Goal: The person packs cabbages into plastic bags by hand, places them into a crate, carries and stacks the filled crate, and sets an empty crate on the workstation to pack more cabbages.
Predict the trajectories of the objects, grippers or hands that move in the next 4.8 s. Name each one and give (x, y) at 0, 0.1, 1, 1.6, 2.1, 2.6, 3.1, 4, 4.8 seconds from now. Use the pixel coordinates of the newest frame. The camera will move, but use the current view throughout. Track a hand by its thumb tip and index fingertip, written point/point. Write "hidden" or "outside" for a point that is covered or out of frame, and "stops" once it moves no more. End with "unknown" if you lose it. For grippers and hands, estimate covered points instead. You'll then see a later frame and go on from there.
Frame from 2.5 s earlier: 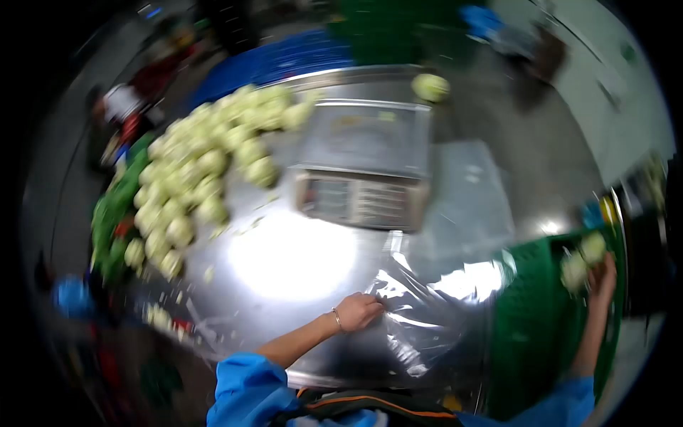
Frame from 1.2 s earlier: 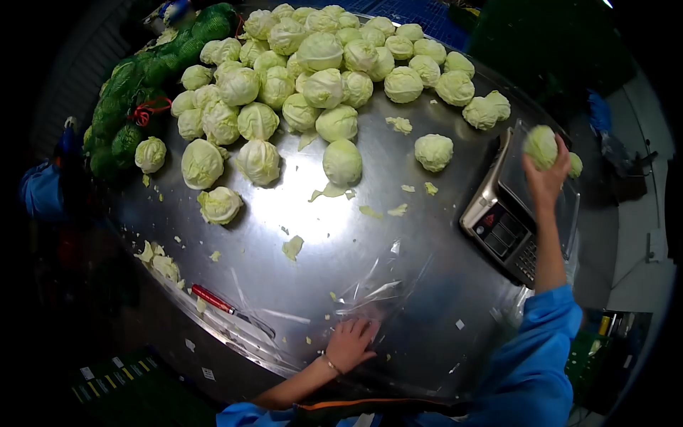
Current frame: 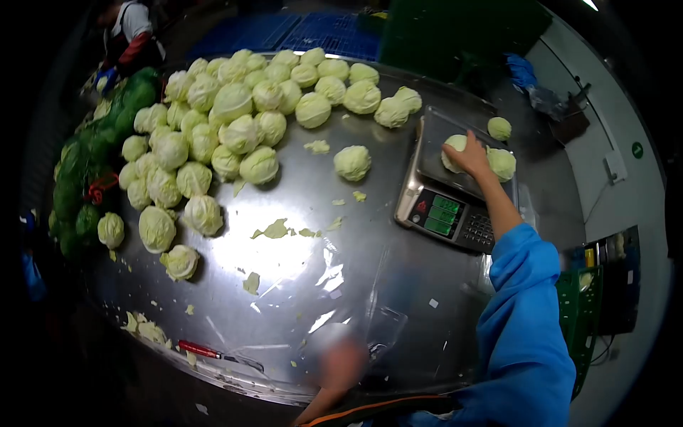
pale green cabbage: (499, 164) (499, 164) (499, 164) (476, 310) (327, 272) (327, 272) (327, 272) (497, 343) (483, 354)
pale green cabbage: (457, 153) (457, 151) (466, 149) (466, 149) (466, 149) (491, 252) (324, 334) (479, 355) (453, 350)
clear plastic bag: (350, 304) (348, 299) (405, 311) (381, 309) (386, 298) (367, 292) (340, 326) (494, 333) (472, 376)
left hand: (360, 352)/(355, 348) (355, 349)/(350, 348) (391, 342)/(393, 338) (379, 355)/(387, 339) (393, 350)/(402, 316) (388, 343)/(391, 305) (348, 371)/(340, 357) (483, 336)/(485, 328) (436, 387)/(424, 394)
right hand: (448, 145)/(472, 129) (447, 156)/(470, 134) (516, 250)/(522, 233) (504, 302)/(483, 287) (447, 251)/(448, 230) (519, 235)/(482, 221) (375, 369)/(387, 345) (565, 323)/(567, 331) (430, 410)/(433, 402)

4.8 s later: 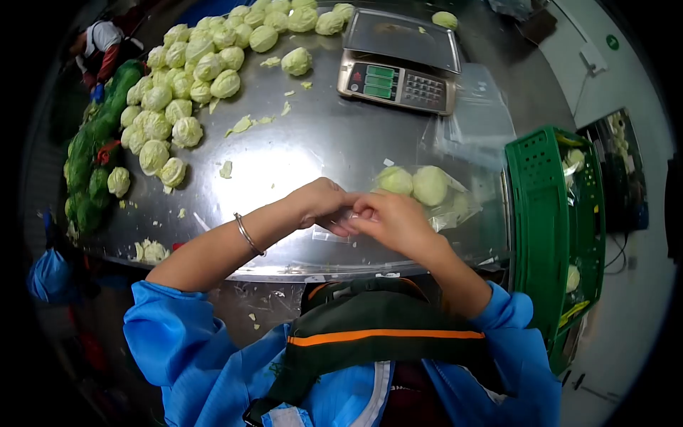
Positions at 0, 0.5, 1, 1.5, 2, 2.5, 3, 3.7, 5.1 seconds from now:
pale green cabbage: (430, 186) (430, 186) (458, 188) (384, 212) (368, 244) (357, 248) (372, 246) (586, 162) hidden
pale green cabbage: (395, 183) (395, 183) (425, 176) (346, 211) (341, 234) (329, 245) (339, 242) (590, 193) hidden
clear plastic bag: (414, 197) (419, 195) (447, 181) (370, 209) (359, 238) (342, 244) (357, 243) (595, 164) hidden
left hand: (364, 200)/(357, 214) (343, 182)/(337, 207) (369, 162)/(376, 162) (302, 191)/(312, 204) (358, 246)/(350, 210) (341, 269)/(331, 229) (352, 237)/(324, 208) (585, 173)/(595, 149) (287, 176)/(287, 179)
right hand: (355, 221)/(362, 215) (519, 300)/(512, 294) (491, 189)/(484, 184) (420, 174)/(412, 187) (391, 241)/(388, 254) (349, 244)/(348, 227) (387, 240)/(379, 228) (606, 197)/(589, 175) (495, 94)/(493, 88)

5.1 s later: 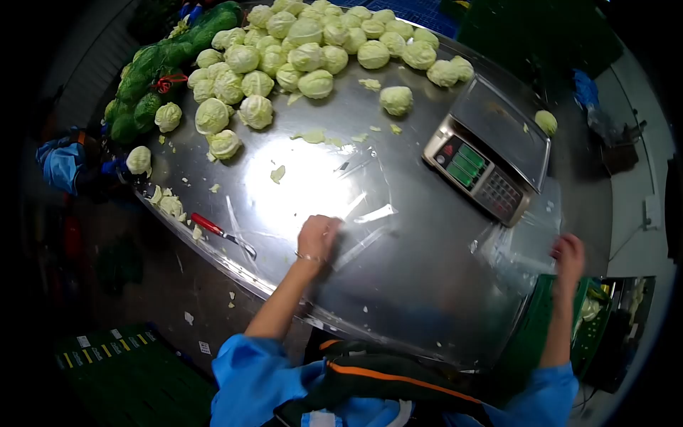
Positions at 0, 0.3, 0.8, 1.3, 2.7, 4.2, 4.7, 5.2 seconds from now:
pale green cabbage: (316, 84) (316, 84) (352, 115) (325, 215) (345, 205) (345, 205) (345, 205) (358, 246)
pale green cabbage: (306, 58) (306, 58) (306, 58) (306, 58) (363, 225) (396, 275) (396, 275) (409, 285)
clear plastic bag: (357, 208) (337, 233) (340, 220) (323, 197) (339, 216) (385, 286) (383, 293) (390, 277)
left hand: (338, 224)/(336, 225) (338, 250)/(343, 236) (327, 247)/(334, 237) (318, 241)/(319, 202) (326, 261)/(300, 241) (349, 298)/(342, 315) (322, 325)/(309, 326) (344, 225)/(348, 224)
right hand: (562, 243)/(564, 234) (322, 104)/(348, 67) (350, 103)/(346, 103) (337, 228)/(338, 205) (380, 243)/(390, 225) (339, 322)/(345, 311) (460, 386)/(467, 363) (480, 296)/(477, 299)

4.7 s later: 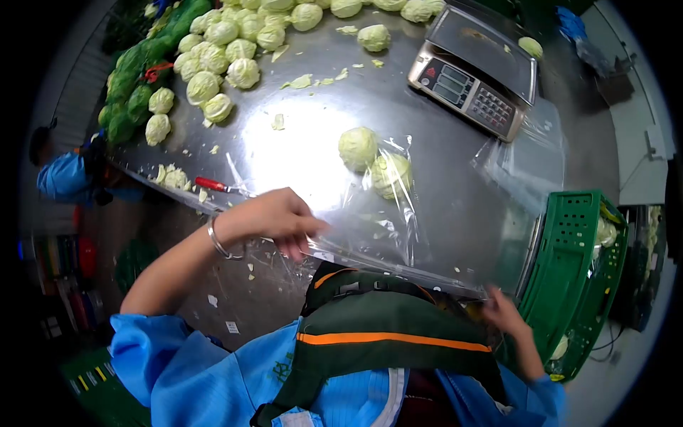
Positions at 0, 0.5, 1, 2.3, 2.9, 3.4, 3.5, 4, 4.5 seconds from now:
pale green cabbage: (359, 148) (354, 159) (350, 172) (363, 198) (625, 263) (594, 218) stops
pale green cabbage: (391, 175) (403, 174) (390, 185) (412, 188) (639, 278) (583, 241) stops
clear plastic bag: (379, 187) (381, 164) (374, 181) (391, 191) (634, 270) (591, 228) stops
clear plastic bag: hidden hidden hidden hidden hidden (560, 162) (545, 160) (539, 158) (536, 159)
left hand: (321, 228)/(309, 236) (331, 129)/(335, 128) (322, 153)/(322, 162) (365, 158)/(375, 194) (638, 298)/(654, 268) (546, 169)/(552, 159) (529, 167)/(533, 157) (523, 169)/(523, 160) (526, 177)/(530, 162)
right hand: (486, 313)/(489, 286) (481, 180)/(479, 185) (458, 156)/(447, 166) (433, 186)/(438, 168) (647, 288)/(650, 280) (611, 231)/(619, 229) (629, 232)/(632, 230) unknown

